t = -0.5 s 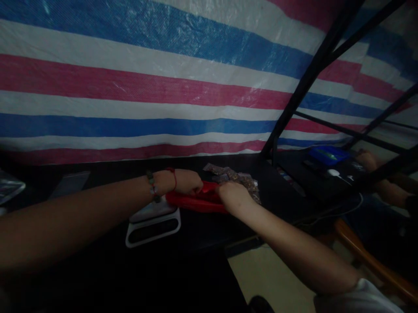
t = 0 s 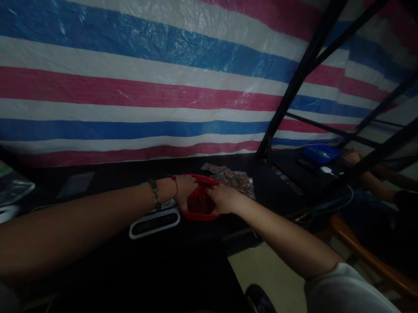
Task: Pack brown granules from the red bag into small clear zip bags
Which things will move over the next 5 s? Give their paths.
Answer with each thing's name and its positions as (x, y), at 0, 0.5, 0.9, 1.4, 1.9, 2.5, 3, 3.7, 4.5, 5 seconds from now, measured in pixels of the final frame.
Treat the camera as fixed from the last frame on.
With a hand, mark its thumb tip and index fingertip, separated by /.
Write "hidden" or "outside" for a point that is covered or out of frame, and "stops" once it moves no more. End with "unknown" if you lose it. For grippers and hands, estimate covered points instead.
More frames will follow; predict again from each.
red plastic bag: (200, 199) (204, 205) (181, 225) stops
small clear zip bag: hidden (236, 192) (238, 196) (151, 207) (138, 221) (148, 237) (152, 226) (197, 181) (206, 197) (212, 190)
right hand: (209, 213)/(206, 191) (233, 203)/(233, 193) (238, 201)/(239, 184) (153, 219)/(141, 191) (141, 233)/(148, 226) (151, 236)/(152, 246) (166, 220)/(166, 230) (208, 188)/(211, 182) (219, 195)/(215, 190) (222, 192)/(220, 188)

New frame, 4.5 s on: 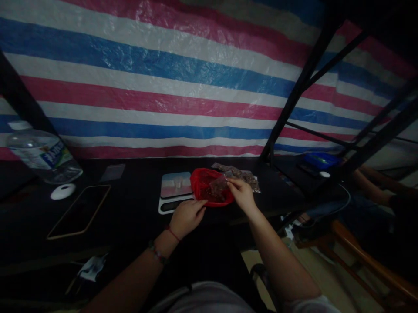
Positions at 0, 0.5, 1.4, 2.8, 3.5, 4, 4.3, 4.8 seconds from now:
small clear zip bag: (219, 185) (222, 180) (220, 186) (181, 212) (180, 219) (172, 206) (136, 182) (127, 206)
small clear zip bag: hidden hidden hidden hidden hidden hidden (242, 177) (230, 169)
left hand: (204, 209)/(208, 203) (205, 206)/(207, 208) (203, 205)/(205, 200) (180, 204)/(182, 206) (176, 205)/(175, 210) (161, 196)/(164, 198) (129, 190)/(134, 190) (141, 192)/(149, 190)
right hand: (230, 184)/(226, 180) (232, 181)/(230, 179) (231, 180)/(229, 178) (184, 203)/(183, 204) (184, 200)/(181, 206) (195, 189)/(192, 187) (243, 170)/(246, 165) (236, 165)/(235, 165)

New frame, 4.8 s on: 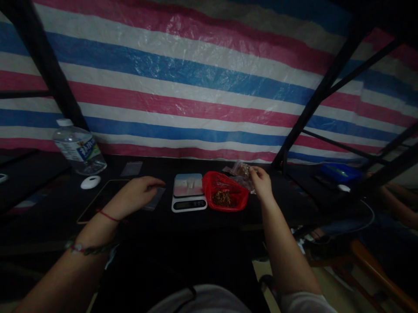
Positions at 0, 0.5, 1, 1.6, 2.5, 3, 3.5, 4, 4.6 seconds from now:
small clear zip bag: (242, 173) (201, 201) (193, 207) (194, 216) (191, 198) (234, 176) (235, 184) (238, 188) (234, 189)
left hand: (159, 188)/(165, 186) (197, 204)/(195, 210) (196, 209)/(194, 216) (192, 215)/(192, 221) (181, 194)/(181, 199) (188, 200)/(186, 204) stops
right hand: (249, 170)/(247, 170) (210, 185)/(209, 187) (189, 219)/(198, 218) (198, 215)/(200, 221) (204, 203)/(200, 194) (241, 179)/(240, 174) (240, 183)/(238, 183) (242, 183)/(240, 184) (240, 182)/(236, 182)

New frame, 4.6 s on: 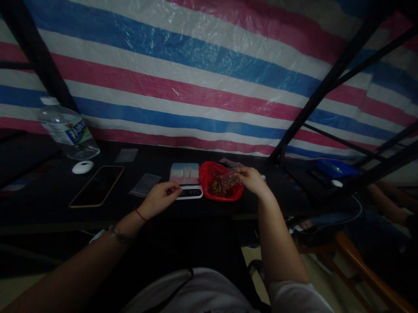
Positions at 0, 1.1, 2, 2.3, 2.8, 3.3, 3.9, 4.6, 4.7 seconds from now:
small clear zip bag: (230, 179) (224, 175) (223, 181) (225, 180) (228, 175) (225, 171) (187, 179) (186, 192) (187, 200)
left hand: (181, 190)/(181, 194) (178, 188)/(176, 192) (178, 188)/(177, 191) (178, 188)/(176, 192) (178, 188)/(176, 192) (178, 186)/(176, 190) (179, 182)/(176, 186) (176, 189)/(174, 193) (181, 195)/(179, 199)
right hand: (237, 173)/(233, 173) (231, 172)/(228, 171) (230, 172)/(227, 172) (230, 173)/(228, 174) (235, 170)/(231, 169) (235, 166)/(233, 164) (199, 184)/(201, 175) (193, 188)/(193, 178) (189, 194)/(188, 186)

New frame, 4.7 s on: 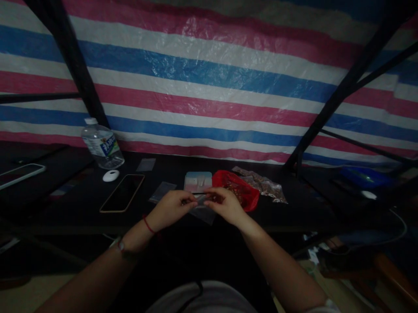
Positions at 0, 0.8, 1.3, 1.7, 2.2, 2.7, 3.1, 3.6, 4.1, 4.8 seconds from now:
small clear zip bag: (202, 209) (207, 205) (204, 203) (203, 212) (205, 212) (199, 207) (166, 194) stops
small clear zip bag: hidden hidden hidden hidden hidden hidden hidden (267, 187) (268, 186) (209, 192)
left hand: (197, 203)/(195, 208) (197, 198)/(195, 201) (197, 199)/(196, 202) (199, 206)/(199, 209) (199, 205)/(199, 208) (186, 194)/(186, 196) (154, 201)/(158, 202) (158, 202)/(161, 202) (188, 181)/(188, 179) (200, 196)/(201, 192)
right hand: (205, 203)/(204, 194) (212, 195)/(213, 195) (209, 197)/(209, 198) (205, 204)/(204, 204) (207, 201)/(207, 202) (216, 190)/(214, 190) (235, 180)/(233, 185) (271, 176)/(266, 166) (262, 188)/(264, 184) (219, 188)/(215, 183)

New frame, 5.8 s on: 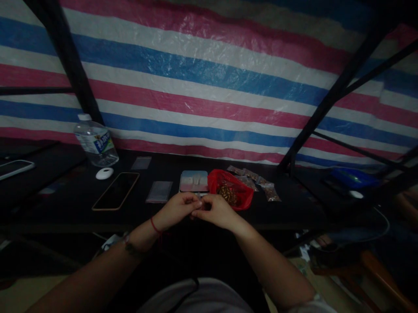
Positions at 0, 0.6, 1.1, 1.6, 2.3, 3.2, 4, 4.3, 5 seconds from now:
small clear zip bag: (199, 204) (201, 210) (193, 194) (198, 189) (229, 169) (239, 176) (239, 179) (241, 181) (241, 185)
left hand: (204, 204)/(200, 209) (197, 209)/(195, 216) (185, 194)/(183, 204) (184, 186)/(182, 184) (188, 188)/(189, 185) (201, 197)/(201, 197) (214, 191)/(216, 190) (228, 188)/(233, 188) (238, 208)/(231, 206)
right hand: (192, 214)/(199, 214) (207, 207)/(211, 213) (203, 202)/(204, 182) (210, 194)/(208, 188) (237, 175)/(239, 171) (247, 178)/(244, 177) (247, 177)/(243, 174) (247, 176)/(242, 175) (243, 177)/(241, 177)

